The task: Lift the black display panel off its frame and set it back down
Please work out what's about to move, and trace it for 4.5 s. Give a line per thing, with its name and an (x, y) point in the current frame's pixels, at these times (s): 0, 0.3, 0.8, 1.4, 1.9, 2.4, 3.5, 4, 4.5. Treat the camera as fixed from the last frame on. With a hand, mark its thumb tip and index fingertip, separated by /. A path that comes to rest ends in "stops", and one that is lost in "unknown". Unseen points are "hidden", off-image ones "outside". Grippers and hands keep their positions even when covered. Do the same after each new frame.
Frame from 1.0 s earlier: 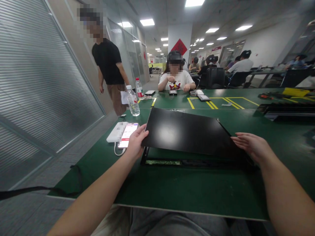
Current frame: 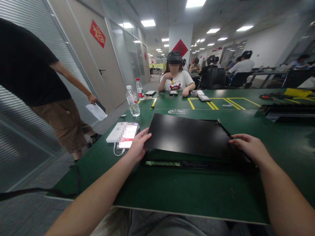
left hand: (153, 134)/(152, 128) (154, 136)/(155, 129) (155, 137)/(156, 130) (155, 138)/(156, 131) (155, 139)/(156, 130) (154, 140)/(156, 134) (154, 145)/(153, 139) (154, 145)/(154, 137) (158, 157)/(163, 145)

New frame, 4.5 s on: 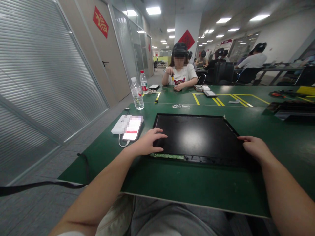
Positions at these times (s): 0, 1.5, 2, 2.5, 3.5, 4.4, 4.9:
left hand: (162, 150)/(168, 138) (161, 151)/(168, 143) (152, 133)/(155, 130) (151, 134)/(156, 131) (160, 148)/(158, 131) (160, 148)/(159, 130) (152, 136)/(153, 133)

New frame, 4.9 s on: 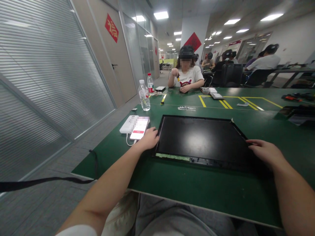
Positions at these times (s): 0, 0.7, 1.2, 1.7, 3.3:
black display panel: (201, 137) (201, 135) (202, 135) (202, 135) (202, 129)
left hand: (158, 137)/(159, 134) (160, 131)/(161, 124) (164, 129)/(156, 122) (169, 136)/(164, 126) (170, 133)/(170, 118)

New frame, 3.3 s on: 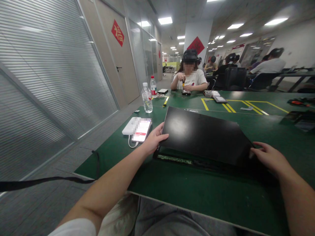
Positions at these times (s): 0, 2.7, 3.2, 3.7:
black display panel: (204, 133) (284, 142) (282, 140) (279, 139)
left hand: (172, 136)/(172, 121) (171, 147)/(175, 141) stops
right hand: (250, 147)/(250, 144) outside (301, 156)/(310, 155) (292, 155)/(300, 151)

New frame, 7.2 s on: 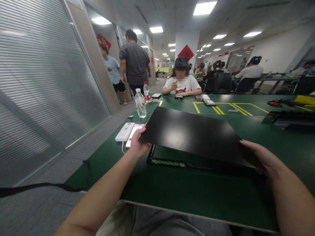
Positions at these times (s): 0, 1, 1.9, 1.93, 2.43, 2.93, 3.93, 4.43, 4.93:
black display panel: (197, 133) (192, 135) (194, 138) (194, 138) stops
left hand: (147, 129)/(152, 121) (153, 133)/(157, 119) (157, 135)/(159, 122) (157, 135)/(159, 122) (158, 136)/(160, 124) (158, 137)/(160, 125) (160, 136)/(161, 127) (160, 136)/(161, 128) (160, 137)/(161, 130)
right hand: (237, 145)/(233, 141) (250, 138)/(244, 136) (256, 138)/(247, 139) (256, 138)/(247, 139) (252, 138)/(245, 139) (242, 138)/(242, 138) (240, 142)/(241, 143) (239, 143)/(240, 144) (238, 143)/(238, 142)

